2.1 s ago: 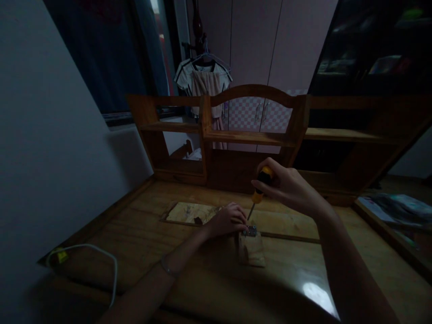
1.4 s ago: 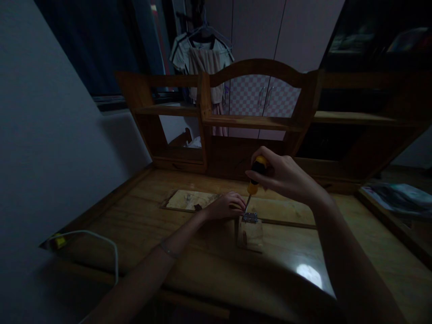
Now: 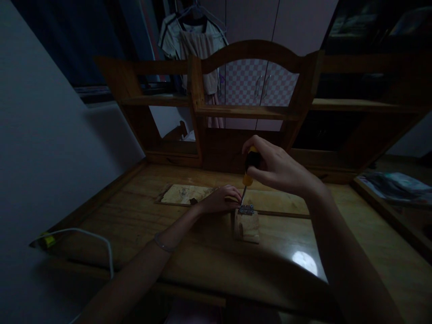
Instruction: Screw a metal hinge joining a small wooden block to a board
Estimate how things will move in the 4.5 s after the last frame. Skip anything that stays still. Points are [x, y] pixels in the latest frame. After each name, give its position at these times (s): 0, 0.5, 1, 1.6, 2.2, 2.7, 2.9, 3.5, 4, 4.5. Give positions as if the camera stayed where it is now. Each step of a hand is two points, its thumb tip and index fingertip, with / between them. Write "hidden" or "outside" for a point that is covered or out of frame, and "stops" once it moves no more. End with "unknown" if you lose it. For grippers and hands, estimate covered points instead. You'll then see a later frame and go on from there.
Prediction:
right hand: [251, 168]/[245, 155] [246, 168]/[242, 154] [241, 167]/[243, 154] [245, 166]/[246, 158] [248, 167]/[239, 152] [247, 168]/[232, 151] [241, 168]/[234, 150] stops

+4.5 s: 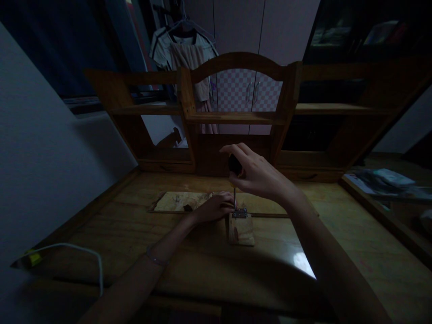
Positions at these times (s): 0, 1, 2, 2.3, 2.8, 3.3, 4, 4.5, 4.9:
right hand: [233, 174]/[221, 154] [232, 171]/[222, 154] [236, 171]/[225, 150] [236, 170]/[225, 151] [240, 173]/[225, 152] [233, 171]/[227, 150] [236, 172]/[226, 149] [241, 174]/[228, 150] [238, 169]/[228, 147]

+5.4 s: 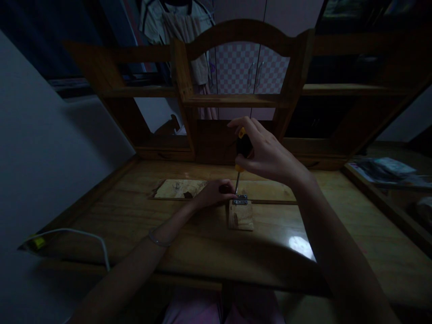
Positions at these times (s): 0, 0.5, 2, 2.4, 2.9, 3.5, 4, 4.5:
yellow and black screwdriver: [241, 162] [240, 162] [264, 133] [296, 119] [307, 129] [269, 157] [256, 163] [257, 162]
left hand: [238, 197]/[234, 193] [236, 196]/[237, 194] [233, 182]/[235, 183] [186, 169]/[187, 168] [146, 181]/[148, 180] [247, 185]/[247, 183] [246, 198]/[248, 193] [246, 197]/[248, 194]
right hand: [243, 156]/[228, 129] [243, 156]/[228, 131] [275, 122]/[276, 92] [314, 104]/[329, 63] [319, 108]/[327, 74] [275, 146]/[267, 130] [259, 156]/[254, 144] [260, 154]/[253, 142]

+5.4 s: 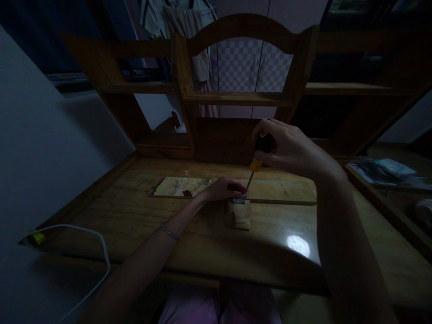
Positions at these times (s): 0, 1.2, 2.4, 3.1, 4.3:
right hand: [259, 154]/[254, 143] [250, 156]/[246, 145] [247, 150]/[245, 142] [251, 158]/[240, 138] [248, 155]/[244, 139]

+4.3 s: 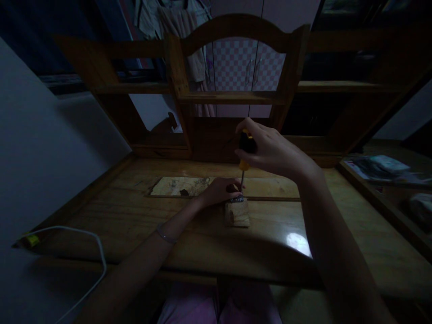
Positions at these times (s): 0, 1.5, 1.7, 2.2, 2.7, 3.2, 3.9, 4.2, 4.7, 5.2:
right hand: [243, 152]/[238, 137] [245, 152]/[235, 134] [245, 153]/[234, 135] [247, 152]/[236, 133] [247, 151]/[237, 137] [252, 147]/[244, 135] [250, 149]/[243, 139] [240, 151]/[237, 137] [246, 150]/[241, 140] [248, 150]/[245, 141]

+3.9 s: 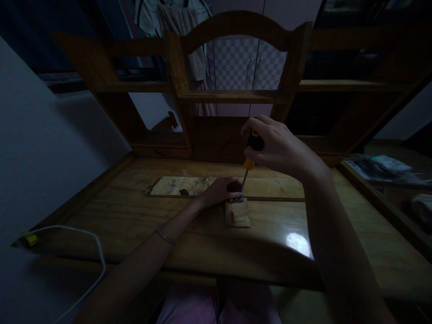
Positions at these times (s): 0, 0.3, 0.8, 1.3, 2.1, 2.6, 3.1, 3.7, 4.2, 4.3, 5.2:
right hand: [250, 149]/[243, 139] [241, 151]/[237, 136] [246, 149]/[242, 140] [248, 150]/[245, 141] [244, 145]/[244, 136] [245, 145]/[240, 133] [246, 145]/[241, 133] [243, 148]/[238, 133] [241, 150]/[238, 135] [241, 147]/[240, 135] [245, 145]/[243, 136]

